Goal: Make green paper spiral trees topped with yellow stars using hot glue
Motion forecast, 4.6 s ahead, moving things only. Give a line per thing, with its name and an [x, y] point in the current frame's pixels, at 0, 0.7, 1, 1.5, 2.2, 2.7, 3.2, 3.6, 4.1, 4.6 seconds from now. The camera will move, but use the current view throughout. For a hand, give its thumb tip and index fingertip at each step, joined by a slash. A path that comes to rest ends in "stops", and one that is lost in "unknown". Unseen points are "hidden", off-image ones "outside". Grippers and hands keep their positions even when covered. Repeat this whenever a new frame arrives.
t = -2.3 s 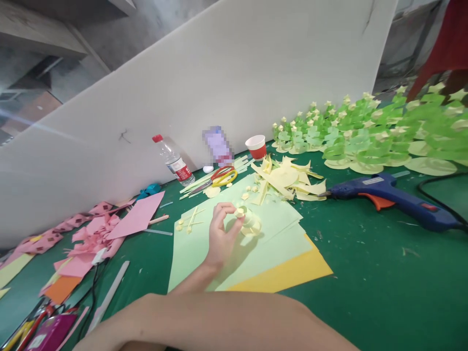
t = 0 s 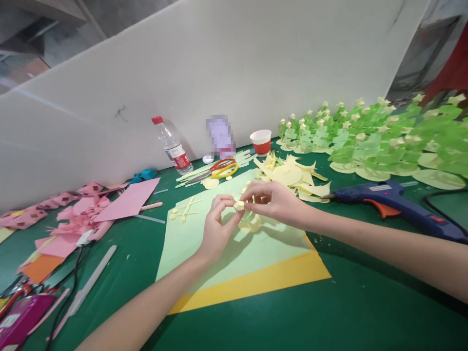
left hand: [242, 209]/[239, 214] [242, 209]/[240, 213] [241, 209]/[242, 213] [241, 210]/[240, 213] [241, 209]/[240, 212] [241, 210]/[241, 213] [241, 210]/[242, 213] [242, 210]/[241, 213] [239, 210]/[241, 213] [235, 212]/[239, 199]

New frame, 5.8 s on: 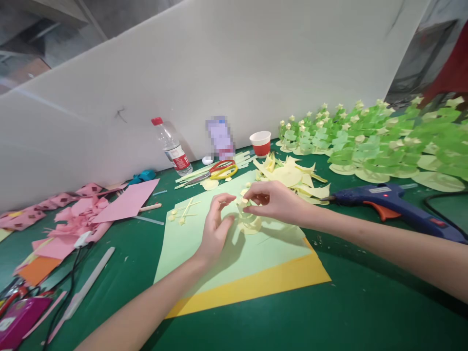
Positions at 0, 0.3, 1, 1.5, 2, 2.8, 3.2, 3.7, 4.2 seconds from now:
green paper spiral tree with yellow star: [249, 215] [249, 217] [282, 138] [315, 137] [308, 133] [306, 131] [308, 134] [320, 139] [319, 142]
left hand: [231, 216]/[236, 201] [232, 216]/[236, 201] [228, 208]/[227, 196] [229, 208]/[230, 198] [233, 202]/[237, 194] [265, 213]/[269, 244] [263, 215]/[256, 242] [244, 222]/[239, 236] [240, 222]/[233, 231]
right hand: [243, 211]/[244, 208] [245, 213]/[246, 213] [284, 126]/[283, 128] [307, 129]/[311, 130] [312, 122]/[312, 123] [316, 126]/[315, 125] [317, 124]/[312, 123] [312, 132]/[318, 129] [314, 136]/[319, 130]

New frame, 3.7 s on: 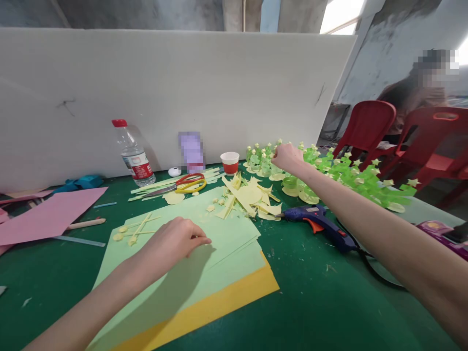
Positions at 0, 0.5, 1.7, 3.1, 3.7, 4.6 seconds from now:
left hand: [208, 240]/[201, 255] [204, 239]/[196, 250] [158, 221]/[162, 235] [239, 304]/[228, 336] [180, 241]/[202, 226] [198, 210]/[199, 216]

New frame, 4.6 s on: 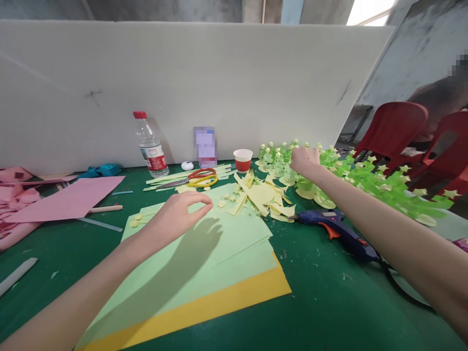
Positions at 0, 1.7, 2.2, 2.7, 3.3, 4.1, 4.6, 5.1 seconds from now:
yellow paper stick with star tip: [152, 219] [152, 219] [152, 219] [158, 214] [234, 170] [197, 176] [226, 267] [219, 260]
right hand: [288, 164]/[292, 160] [198, 207]/[204, 219] [245, 251]/[216, 208] [250, 252]/[240, 252] [172, 239]/[181, 262] [227, 236]/[229, 244] [253, 189]/[249, 196] [247, 184]/[254, 192]

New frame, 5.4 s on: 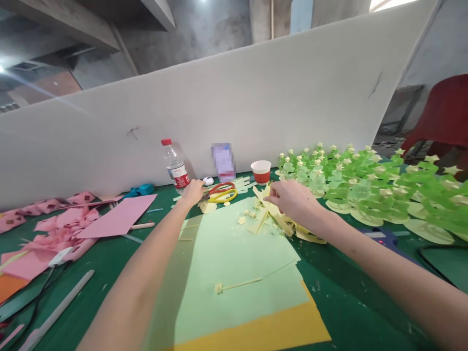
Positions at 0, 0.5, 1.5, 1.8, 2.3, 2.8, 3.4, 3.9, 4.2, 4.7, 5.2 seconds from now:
long light green paper strip: hidden [209, 183] [255, 280] [299, 309] [305, 329] [338, 331] [352, 322] [356, 319] [366, 320] [364, 328] [371, 325]
left hand: [208, 189]/[207, 185] [211, 182]/[210, 179] [257, 216]/[259, 222] [278, 250]/[267, 228] [277, 250]/[281, 258] [268, 247]/[273, 250] [258, 241]/[260, 251] [265, 243]/[270, 248] [269, 249]/[274, 251] [273, 258]/[273, 263] [271, 257]/[277, 264]
right hand: [267, 197]/[276, 206] [270, 198]/[273, 204] [243, 216]/[233, 214] [268, 237]/[270, 256] [266, 251]/[262, 248] [277, 242]/[273, 249] [279, 234]/[274, 244] [273, 241]/[280, 254] [278, 242]/[277, 255] [277, 258]/[272, 266] [276, 264]/[277, 273]

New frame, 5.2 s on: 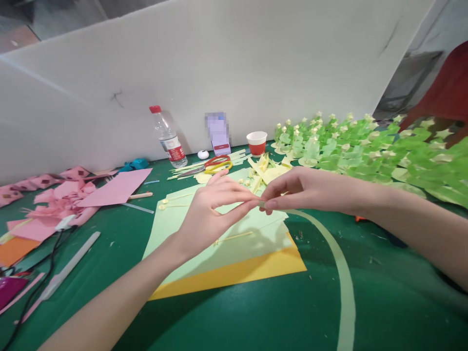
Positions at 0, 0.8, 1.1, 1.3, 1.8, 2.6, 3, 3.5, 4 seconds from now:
long light green paper strip: [335, 246] [335, 259] [332, 262] [329, 259] [341, 257] [347, 261] [349, 259] [346, 261] [344, 263]
left hand: [258, 205]/[262, 211] [259, 203]/[263, 207] [254, 202]/[256, 204] [256, 203]/[257, 205] [257, 206]/[265, 210] [260, 211]/[270, 216] stops
right hand: [261, 209]/[262, 220] [260, 208]/[262, 217] [259, 209]/[256, 216] [261, 203]/[256, 215] [254, 211]/[252, 216] [263, 224]/[261, 227] [264, 215]/[262, 225] [263, 215]/[261, 225] [261, 220]/[260, 228]

